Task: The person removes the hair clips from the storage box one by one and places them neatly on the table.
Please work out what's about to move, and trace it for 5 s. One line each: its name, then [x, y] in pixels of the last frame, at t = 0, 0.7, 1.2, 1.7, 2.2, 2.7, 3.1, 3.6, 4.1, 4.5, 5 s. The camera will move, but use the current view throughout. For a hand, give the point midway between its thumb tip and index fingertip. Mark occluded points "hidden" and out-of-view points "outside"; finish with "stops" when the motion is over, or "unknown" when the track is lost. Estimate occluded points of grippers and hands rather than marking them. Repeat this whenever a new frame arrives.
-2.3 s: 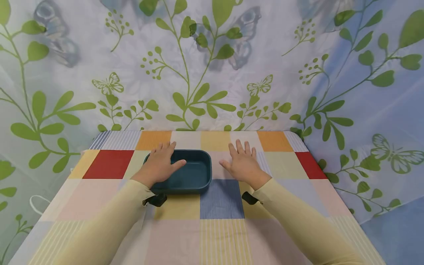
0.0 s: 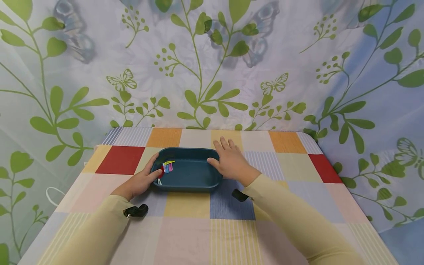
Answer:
right hand: [214, 150] [189, 148] [176, 154] [173, 160] [174, 164] [172, 170] stops

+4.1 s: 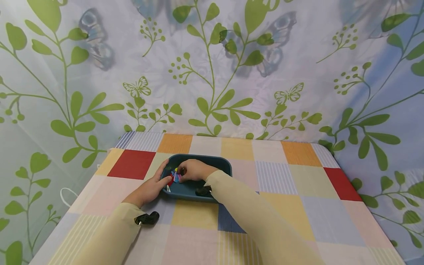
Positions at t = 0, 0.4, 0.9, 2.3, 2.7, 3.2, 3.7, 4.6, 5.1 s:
pink hair clip: [180, 177] [180, 175] [182, 175] [203, 154] [227, 148] [241, 160] [242, 167] [243, 170] [243, 170]
right hand: [181, 178] [182, 176] [183, 175] [203, 155] [226, 147] [241, 158] [243, 167] [244, 171] [245, 171]

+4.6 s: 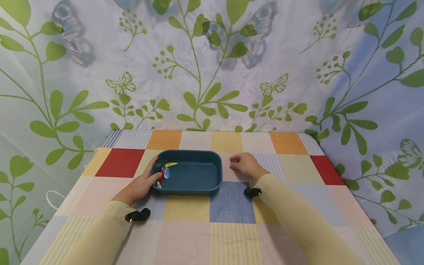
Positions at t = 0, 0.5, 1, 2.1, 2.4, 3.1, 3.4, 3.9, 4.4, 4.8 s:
right hand: [233, 164] [234, 164] [234, 164] [237, 156] [226, 145] [184, 148] [174, 153] [168, 164] [169, 171] [169, 174]

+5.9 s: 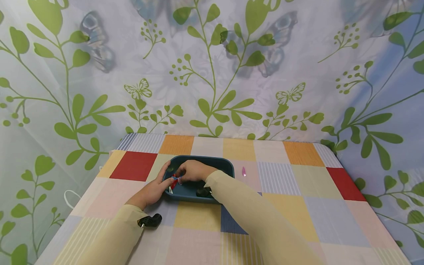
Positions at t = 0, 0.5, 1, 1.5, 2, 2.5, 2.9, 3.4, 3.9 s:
light blue hair clip: [180, 180] [179, 178] [180, 177] [181, 175] [181, 172] [183, 168] [189, 166] [203, 158] [229, 153]
right hand: [180, 180] [182, 180] [182, 178] [181, 175] [181, 174] [183, 169] [189, 165] [203, 157] [229, 152]

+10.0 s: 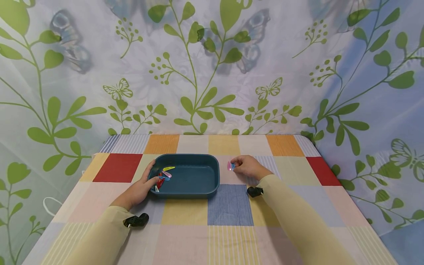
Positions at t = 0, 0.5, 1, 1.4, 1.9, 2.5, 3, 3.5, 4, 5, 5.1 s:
right hand: [236, 168] [238, 165] [221, 149] [195, 154] [176, 164] [170, 171] [167, 176] stops

